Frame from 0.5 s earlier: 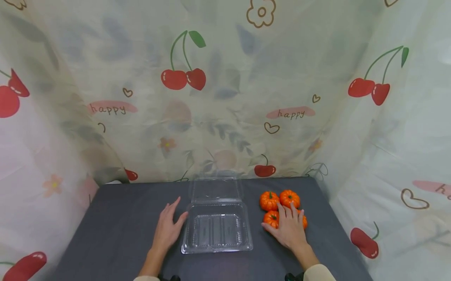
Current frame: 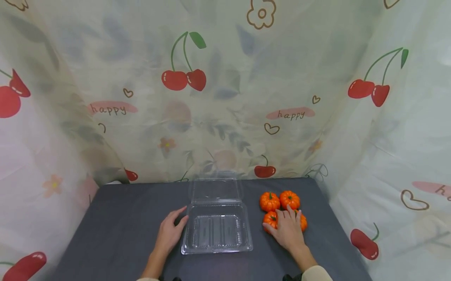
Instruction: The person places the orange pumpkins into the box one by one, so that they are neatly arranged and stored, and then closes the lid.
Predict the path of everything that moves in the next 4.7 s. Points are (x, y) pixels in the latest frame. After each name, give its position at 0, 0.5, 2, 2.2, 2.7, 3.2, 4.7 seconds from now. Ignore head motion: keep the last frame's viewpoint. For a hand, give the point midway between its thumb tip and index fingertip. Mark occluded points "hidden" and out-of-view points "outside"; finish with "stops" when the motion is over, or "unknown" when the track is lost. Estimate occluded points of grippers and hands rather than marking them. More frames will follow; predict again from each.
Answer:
small orange pumpkin: (272, 221) (273, 215) (262, 205) (259, 205) (249, 202) (237, 206) (205, 235)
right hand: (269, 214) (269, 208) (258, 191) (255, 191) (248, 195) (235, 202) (206, 229)

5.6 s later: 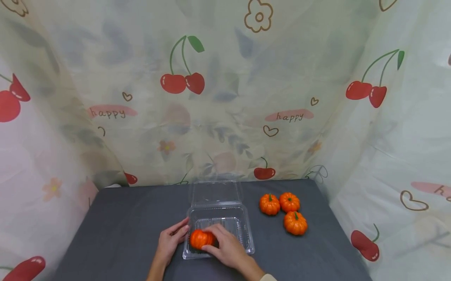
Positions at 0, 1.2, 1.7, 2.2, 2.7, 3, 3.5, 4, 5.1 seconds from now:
right hand: (203, 234) (203, 236) (202, 234) (209, 225) (215, 219) (221, 216) (231, 208) (243, 203) (264, 193)

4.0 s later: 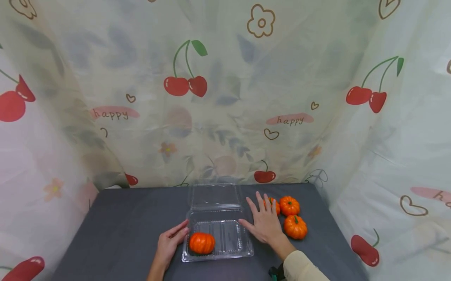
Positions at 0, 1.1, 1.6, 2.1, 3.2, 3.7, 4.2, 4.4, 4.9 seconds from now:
small orange pumpkin: (272, 206) (272, 206) (267, 207) (264, 208) (259, 213) (255, 204) (247, 208) (242, 210) (232, 223)
right hand: (243, 206) (264, 196) (261, 200) (256, 202) (253, 205) (250, 198) (243, 201) (239, 204) (228, 218)

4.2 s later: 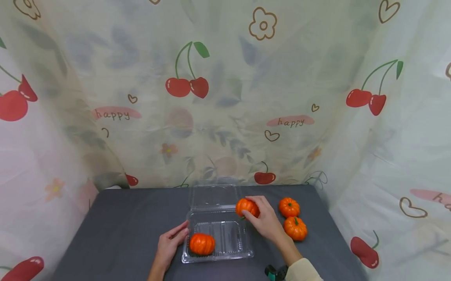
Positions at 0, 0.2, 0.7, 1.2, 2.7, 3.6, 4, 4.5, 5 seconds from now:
small orange pumpkin: (247, 208) (243, 211) (232, 224) (228, 236) (230, 241) stops
right hand: (243, 202) (240, 205) (229, 219) (224, 231) (225, 234) (225, 233) (230, 223) (243, 211) (255, 209)

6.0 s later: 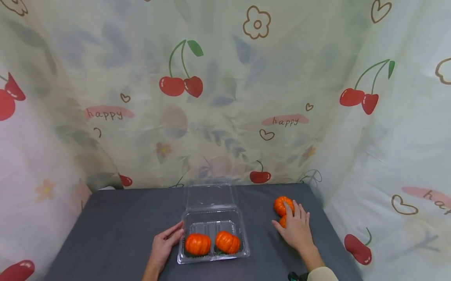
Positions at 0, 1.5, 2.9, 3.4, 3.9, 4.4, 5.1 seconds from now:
small orange pumpkin: (286, 223) (284, 225) (262, 214) (249, 208) (234, 208) (220, 211) (204, 217)
right hand: (277, 210) (281, 217) (262, 204) (249, 201) (235, 202) (221, 205) (207, 212)

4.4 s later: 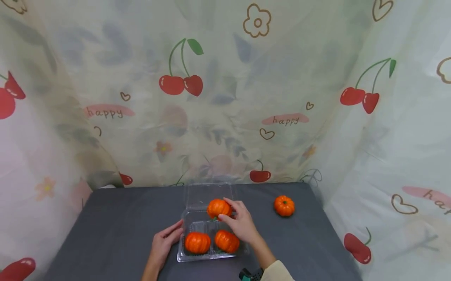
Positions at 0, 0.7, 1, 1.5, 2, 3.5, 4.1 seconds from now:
small orange pumpkin: (220, 210) (205, 216) (202, 218) (201, 221) stops
right hand: (221, 204) (207, 211) (204, 214) (204, 215) (203, 215) (216, 204) (226, 202)

